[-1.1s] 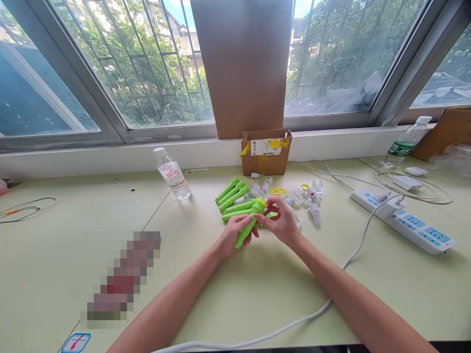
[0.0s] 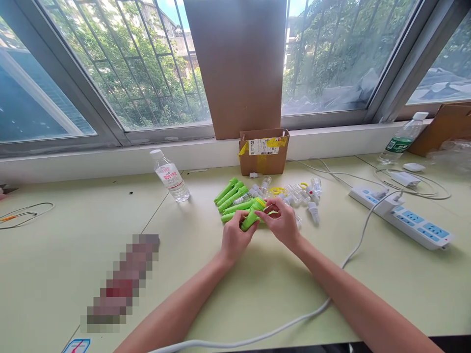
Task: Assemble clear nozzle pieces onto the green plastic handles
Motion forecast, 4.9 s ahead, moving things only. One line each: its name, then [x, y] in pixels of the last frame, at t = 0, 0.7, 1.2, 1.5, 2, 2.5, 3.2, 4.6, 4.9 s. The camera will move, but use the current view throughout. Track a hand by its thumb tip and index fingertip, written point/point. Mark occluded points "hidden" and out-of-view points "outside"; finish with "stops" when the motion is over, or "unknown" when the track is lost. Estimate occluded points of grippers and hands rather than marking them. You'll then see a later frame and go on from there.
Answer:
green plastic handle with yellow ring: [252, 216] [251, 218] [248, 225] [247, 224] [247, 224] [251, 219] [250, 221] [249, 226] [251, 216]
left hand: [259, 223]/[252, 219] [258, 220]/[254, 224] [251, 216]/[253, 224] [249, 214]/[255, 224] [249, 214]/[255, 224] [259, 219]/[256, 231] [258, 219]/[257, 229] [253, 216]/[260, 227] [260, 225]/[253, 221]

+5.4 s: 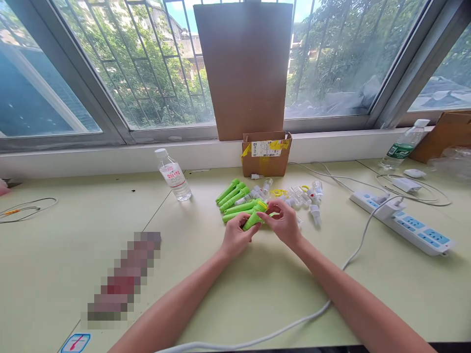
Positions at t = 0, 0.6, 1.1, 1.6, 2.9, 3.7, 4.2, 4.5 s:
green plastic handle with yellow ring: [253, 217] [252, 218] [251, 225] [251, 224] [247, 225] [251, 217] [249, 224] [247, 223]
left hand: [261, 224]/[257, 224] [260, 221]/[257, 231] [257, 219]/[260, 227] [256, 219]/[260, 227] [251, 213]/[260, 227] [260, 220]/[255, 228] [254, 215]/[258, 227] [251, 213]/[257, 226]

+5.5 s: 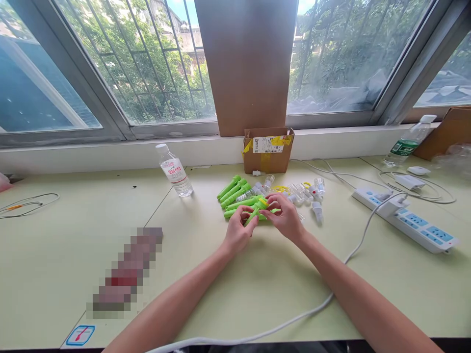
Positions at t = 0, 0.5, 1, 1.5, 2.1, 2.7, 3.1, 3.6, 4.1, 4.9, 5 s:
green plastic handle with yellow ring: [253, 214] [254, 214] [251, 220] [252, 222] [255, 216] [252, 221] [254, 223] [253, 222] [253, 223] stops
left hand: [260, 216]/[254, 214] [263, 216]/[251, 214] [260, 214]/[250, 217] [259, 212]/[258, 218] [263, 215]/[262, 222] [263, 217]/[255, 221] [262, 214]/[261, 223] [257, 211]/[262, 221] [265, 221]/[261, 217] [260, 214]/[260, 223] [259, 213]/[260, 222]

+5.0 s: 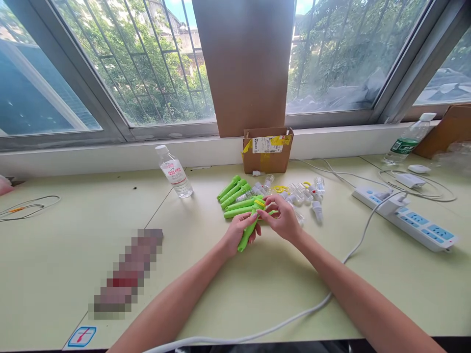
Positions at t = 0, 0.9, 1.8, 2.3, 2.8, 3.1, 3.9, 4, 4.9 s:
green plastic handle with yellow ring: [250, 226] [253, 224] [251, 224] [256, 213] stops
left hand: [258, 213]/[260, 222] [259, 213]/[259, 227] [266, 224]/[256, 218] [262, 223]/[255, 212] [265, 221]/[256, 218] [263, 217]/[254, 216] [262, 217]/[259, 215] [261, 216]/[260, 213] [258, 213]/[261, 220]

